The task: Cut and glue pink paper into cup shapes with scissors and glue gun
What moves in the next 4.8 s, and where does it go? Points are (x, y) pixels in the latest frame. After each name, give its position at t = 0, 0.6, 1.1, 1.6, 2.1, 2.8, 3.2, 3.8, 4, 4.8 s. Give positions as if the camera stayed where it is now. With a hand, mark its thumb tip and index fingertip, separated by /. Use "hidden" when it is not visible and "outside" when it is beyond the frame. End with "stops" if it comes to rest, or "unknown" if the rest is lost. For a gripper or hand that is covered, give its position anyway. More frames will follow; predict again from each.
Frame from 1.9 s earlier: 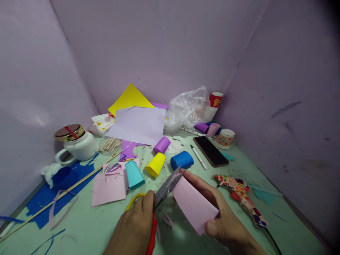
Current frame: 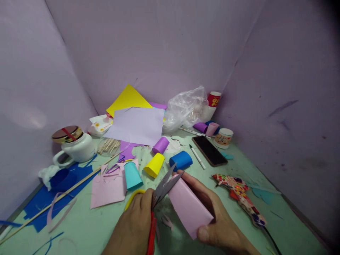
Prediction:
scissors with red and yellow handles: (154, 203) (154, 203) (150, 204) (143, 195) (147, 194) (160, 200) (160, 200) (147, 198) (153, 201) (154, 201)
pink paper cup shape: (190, 206) (189, 205) (189, 205) (180, 220) (181, 213) (196, 196) (191, 204) (192, 196) (195, 196) (189, 205)
left hand: (146, 218)/(155, 191) (143, 211)/(153, 192) (148, 216)/(154, 198) (162, 204)/(156, 196) (170, 198)/(162, 192) (165, 209)/(162, 195) (166, 211)/(164, 191) (147, 200)/(153, 186) (144, 204)/(155, 188) (142, 210)/(155, 189)
right hand: (198, 239)/(178, 172) (198, 236)/(178, 173) (194, 243)/(178, 173) outside/(170, 183) outside/(170, 181) (221, 212)/(184, 170) (214, 226)/(180, 175) (208, 222)/(185, 167) (206, 230)/(187, 164) (193, 241)/(181, 170)

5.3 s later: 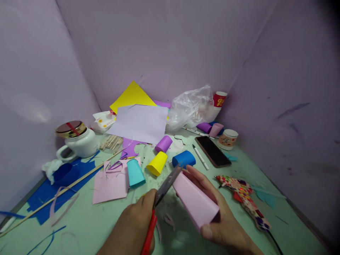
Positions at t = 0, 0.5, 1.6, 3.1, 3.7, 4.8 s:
scissors with red and yellow handles: (156, 202) (157, 198) (147, 199) (152, 202) stops
pink paper cup shape: (195, 200) (196, 202) (192, 201) (191, 207) (198, 199) (194, 203)
left hand: (150, 208)/(159, 195) (150, 199)/(158, 187) (146, 204)/(155, 190) (143, 212)/(155, 196) (148, 211)/(158, 188) (148, 207)/(157, 193)
right hand: (203, 235)/(187, 168) (206, 237)/(186, 168) (199, 240)/(185, 169) (192, 248)/(182, 172) (213, 229)/(187, 168) (205, 241)/(185, 171)

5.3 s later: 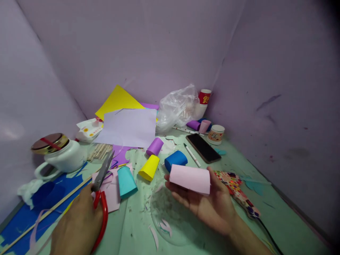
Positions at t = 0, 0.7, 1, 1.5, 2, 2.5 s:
scissors with red and yellow handles: (97, 188) (99, 187) (101, 186) (160, 191) (151, 190) (162, 198)
pink paper cup shape: (190, 180) (185, 195) (179, 210) (189, 223) (203, 192) (201, 200)
right hand: (206, 166)/(177, 170) (194, 218)/(178, 169) outside/(172, 173) outside/(178, 175) (216, 200)/(189, 160) (211, 223)/(186, 163)

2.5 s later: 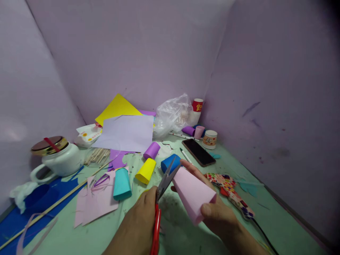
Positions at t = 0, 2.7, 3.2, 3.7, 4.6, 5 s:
scissors with red and yellow handles: (158, 198) (154, 197) (154, 198) (154, 201) (139, 188) (148, 194)
pink paper cup shape: (193, 193) (188, 199) (187, 200) (187, 198) (174, 222) (187, 192)
left hand: (164, 201)/(161, 189) (151, 211)/(157, 187) (151, 212)/(159, 194) (148, 222)/(157, 208) (157, 192)/(149, 186) (150, 205)/(156, 188)
right hand: (200, 211)/(180, 162) (193, 233)/(174, 166) (190, 234)/(172, 166) (190, 233)/(175, 166) outside/(162, 182) (203, 206)/(177, 167)

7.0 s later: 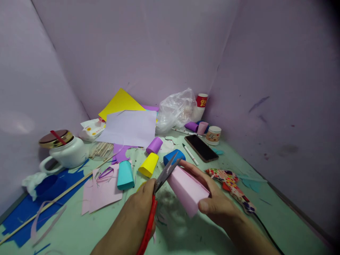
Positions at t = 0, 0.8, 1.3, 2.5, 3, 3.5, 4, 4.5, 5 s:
scissors with red and yellow handles: (149, 184) (138, 177) (150, 184) (157, 192) (157, 193) (142, 180) (146, 188) (158, 193) (157, 194)
pink paper cup shape: (188, 190) (177, 205) (191, 181) (190, 186) (193, 182) (178, 210) (189, 187) (194, 184) (193, 186)
right hand: (203, 209)/(178, 163) (191, 236)/(169, 170) (205, 189)/(182, 161) (195, 204)/(184, 160) (207, 196)/(189, 156) outside/(167, 173) (201, 202)/(178, 164) (207, 204)/(184, 159) (202, 212)/(181, 160)

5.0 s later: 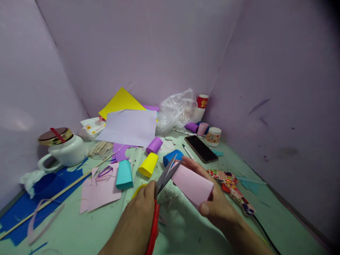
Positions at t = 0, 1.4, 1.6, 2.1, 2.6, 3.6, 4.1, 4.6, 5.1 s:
scissors with red and yellow handles: (156, 194) (155, 194) (156, 195) (155, 195) (146, 187) (147, 188) (154, 190) stops
pink paper cup shape: (193, 186) (188, 188) (187, 189) (186, 188) (190, 184) (191, 185) (192, 187) (188, 191) (186, 192)
left hand: (151, 206)/(159, 182) (152, 206)/(157, 182) (152, 206)/(157, 184) (149, 204)/(156, 190) (160, 190)/(158, 194) (151, 191)/(154, 182) (155, 205)/(161, 180) (147, 206)/(157, 180) (152, 208)/(156, 182)
right hand: (202, 212)/(181, 160) (196, 223)/(181, 161) (193, 223)/(180, 162) (190, 220)/(179, 162) (199, 212)/(181, 160) (202, 214)/(180, 161) (205, 213)/(181, 162) (205, 209)/(173, 165) (201, 215)/(177, 166)

